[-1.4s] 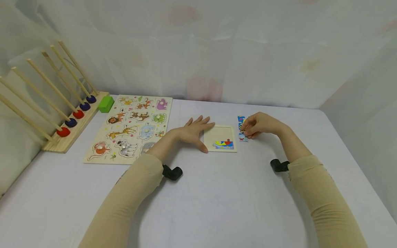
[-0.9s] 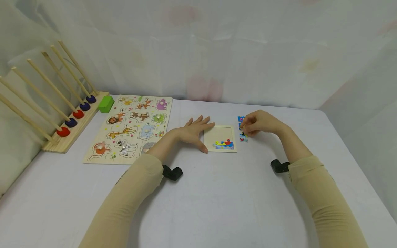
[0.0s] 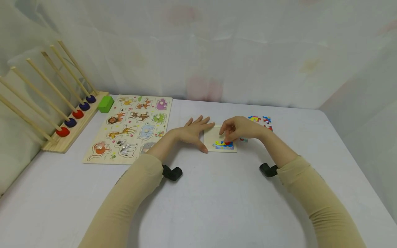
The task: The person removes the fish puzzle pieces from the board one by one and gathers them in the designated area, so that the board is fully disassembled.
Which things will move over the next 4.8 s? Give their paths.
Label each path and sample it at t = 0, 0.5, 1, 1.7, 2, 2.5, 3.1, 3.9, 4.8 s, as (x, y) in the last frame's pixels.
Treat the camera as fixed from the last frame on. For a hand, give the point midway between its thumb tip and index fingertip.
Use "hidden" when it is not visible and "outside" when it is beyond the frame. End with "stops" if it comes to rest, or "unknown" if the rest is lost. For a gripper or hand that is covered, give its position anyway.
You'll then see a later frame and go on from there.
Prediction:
yellow and blue jigsaw piece: (220, 145) (219, 145) (219, 145) (219, 145) (219, 145) (219, 144) (220, 144) (227, 135) (250, 130)
right hand: (219, 138) (216, 144) (215, 145) (215, 146) (215, 145) (216, 145) (216, 142) (224, 131) (250, 129)

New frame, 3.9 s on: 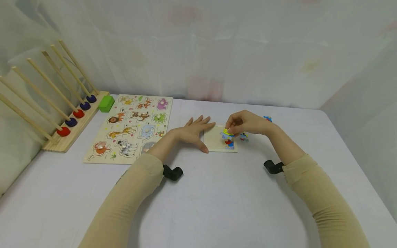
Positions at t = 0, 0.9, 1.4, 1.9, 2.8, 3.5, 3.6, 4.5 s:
yellow and blue jigsaw piece: (228, 134) (251, 130) (256, 136) stops
right hand: (224, 131) (250, 129) (254, 134) (253, 136) (252, 132) (233, 133) (230, 135) (224, 145)

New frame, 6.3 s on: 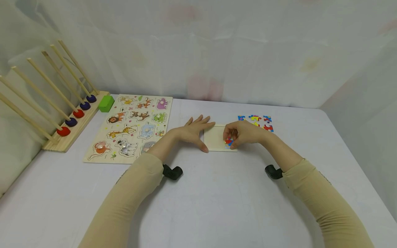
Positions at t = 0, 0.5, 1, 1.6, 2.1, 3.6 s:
red and blue jigsaw piece: (230, 143) (229, 142) (235, 135) (253, 128) (264, 130) (271, 138)
right hand: (224, 145) (224, 144) (231, 135) (248, 128) (259, 130) (266, 136)

